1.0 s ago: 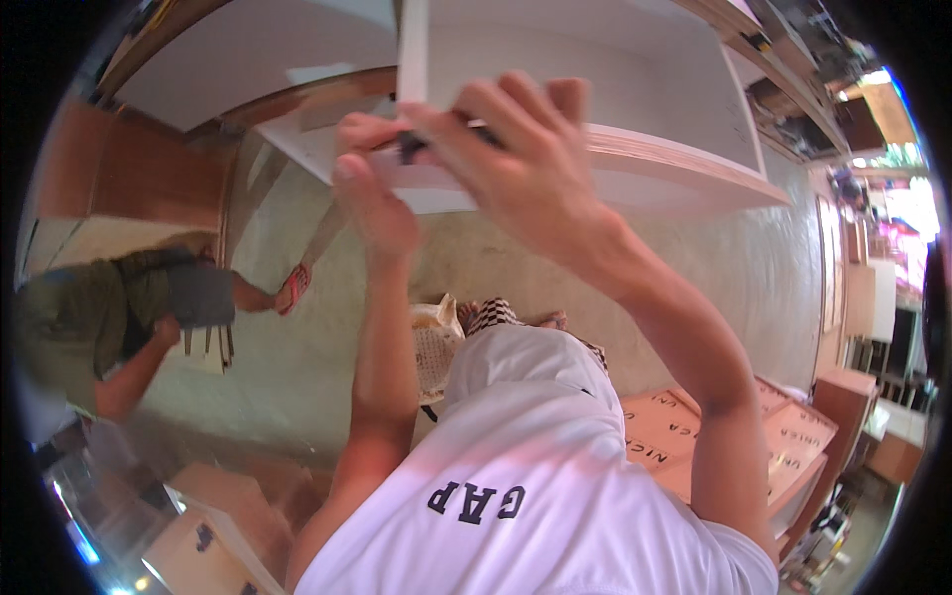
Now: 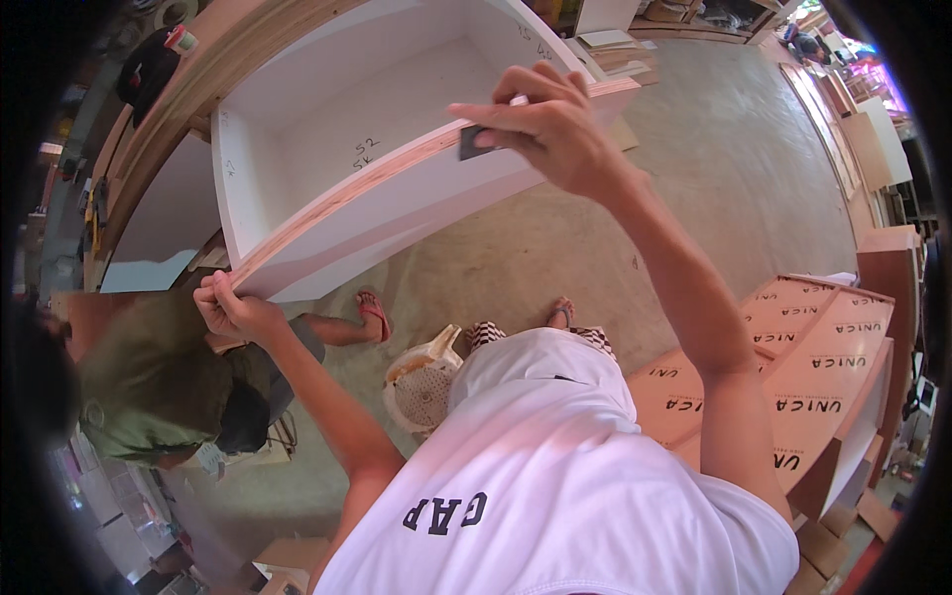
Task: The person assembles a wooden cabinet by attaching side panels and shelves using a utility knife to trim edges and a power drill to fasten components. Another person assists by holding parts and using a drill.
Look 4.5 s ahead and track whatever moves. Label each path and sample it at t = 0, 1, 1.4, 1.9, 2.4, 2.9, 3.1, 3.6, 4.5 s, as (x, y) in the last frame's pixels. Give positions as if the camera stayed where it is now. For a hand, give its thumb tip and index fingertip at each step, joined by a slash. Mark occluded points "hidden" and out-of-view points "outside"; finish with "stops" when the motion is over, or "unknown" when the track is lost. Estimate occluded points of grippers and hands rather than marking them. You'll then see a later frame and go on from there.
small dark flat scraper blade: (485, 138) (676, 267) (676, 295) (656, 203) (604, 96) (620, 93) (598, 99) (564, 110) (289, 251)
left hand: (215, 273)/(229, 294) (336, 216)/(339, 181) (503, 123)/(515, 98) (598, 91)/(574, 82) (316, 224)/(305, 204) (315, 229)/(272, 242) (306, 244)/(267, 247) (300, 255)/(269, 243) (289, 271)/(238, 213)
right hand: (486, 143)/(458, 120) (687, 250)/(678, 241) (686, 274)/(674, 264) (649, 202)/(653, 160) (606, 93)/(575, 62) (622, 98)/(596, 70) (603, 102)/(572, 78) (567, 118)/(530, 96) (293, 251)/(271, 246)

